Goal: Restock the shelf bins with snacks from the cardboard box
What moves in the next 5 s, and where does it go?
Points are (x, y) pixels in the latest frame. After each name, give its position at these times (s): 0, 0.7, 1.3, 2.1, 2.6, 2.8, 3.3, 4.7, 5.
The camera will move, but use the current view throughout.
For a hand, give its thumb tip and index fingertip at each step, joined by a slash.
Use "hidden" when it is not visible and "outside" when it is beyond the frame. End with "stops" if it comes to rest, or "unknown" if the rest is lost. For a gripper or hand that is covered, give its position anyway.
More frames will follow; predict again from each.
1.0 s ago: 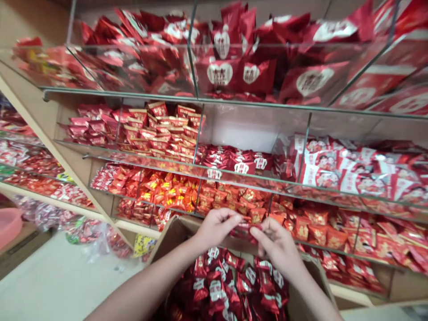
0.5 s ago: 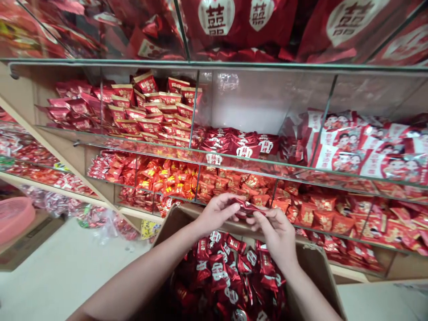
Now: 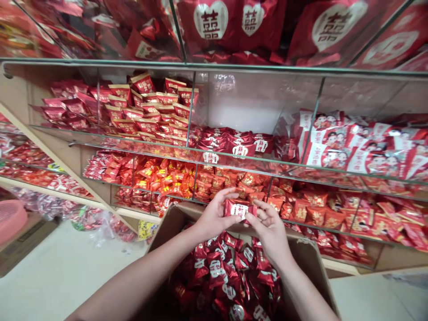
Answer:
dark red candy packet with white heart: (239, 210) (236, 223) (266, 134) hidden hidden hidden hidden hidden hidden
left hand: (243, 220)/(236, 191) (240, 231)/(234, 193) (222, 218)/(230, 202) (222, 223)/(232, 214) (223, 225)/(231, 219) (224, 225)/(231, 220) (224, 226)/(231, 222) (227, 229)/(234, 222) (227, 228)/(235, 222)
right hand: (249, 214)/(254, 202) (240, 227)/(240, 214) (276, 128)/(267, 127) unknown

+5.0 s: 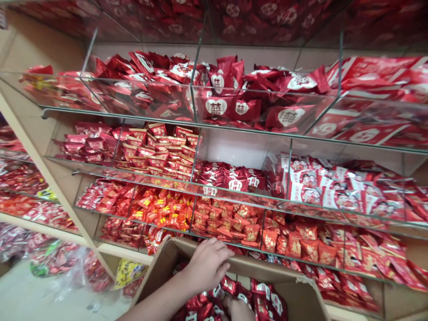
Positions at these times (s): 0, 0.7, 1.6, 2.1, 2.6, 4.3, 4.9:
dark red candy packet with white heart: hidden (233, 247) (265, 178) (253, 183) hidden hidden hidden
dark red candy packet with white heart: hidden hidden hidden hidden hidden (232, 277) (240, 254)
left hand: (228, 265)/(236, 257) (233, 241)/(235, 246) (231, 247)/(232, 242) (232, 259)/(236, 258) (231, 259)/(236, 258) (236, 275)/(230, 273) (244, 261)/(236, 247)

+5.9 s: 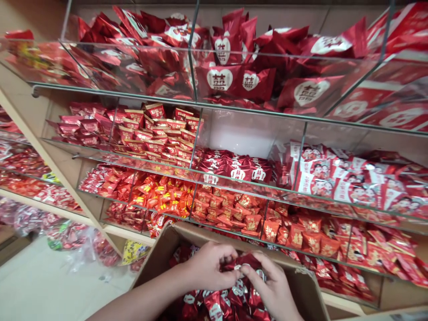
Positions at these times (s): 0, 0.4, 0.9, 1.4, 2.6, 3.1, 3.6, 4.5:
dark red candy packet with white heart: (242, 266) (244, 264) (238, 268) (267, 239) (255, 175) hidden hidden hidden
left hand: (238, 274)/(237, 271) (240, 268)/(239, 259) (238, 270)/(235, 265) (227, 240)/(229, 249) (227, 252)/(232, 253) (226, 253)/(232, 254) stops
right hand: (245, 268)/(244, 258) (245, 269)/(243, 256) (245, 268)/(247, 273) (273, 243)/(271, 223) (261, 175)/(255, 172) unknown

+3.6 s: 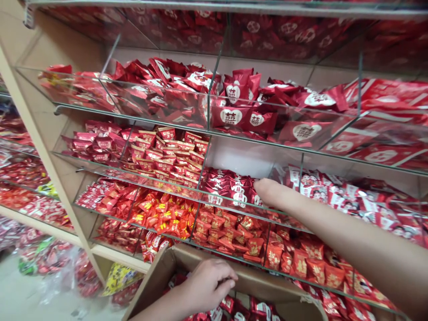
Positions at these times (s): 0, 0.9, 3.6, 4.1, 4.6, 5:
dark red candy packet with white heart: hidden hidden hidden hidden (222, 299) (246, 253)
left hand: (232, 283)/(238, 285) (234, 284)/(240, 285) outside/(216, 305) outside (223, 316)/(231, 284) (242, 240)/(241, 244)

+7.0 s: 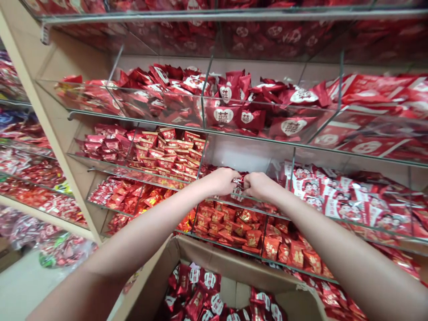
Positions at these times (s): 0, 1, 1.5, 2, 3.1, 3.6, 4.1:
dark red candy packet with white heart: hidden hidden hidden (232, 277) (236, 260) (239, 266) (242, 266)
left hand: (236, 184)/(242, 184) (237, 198)/(238, 185) (244, 170)/(249, 165) (240, 299)/(248, 258) (240, 269)/(241, 252) (240, 263)/(237, 243) (245, 276)/(246, 267)
right hand: (245, 193)/(246, 193) outside/(229, 314) unknown

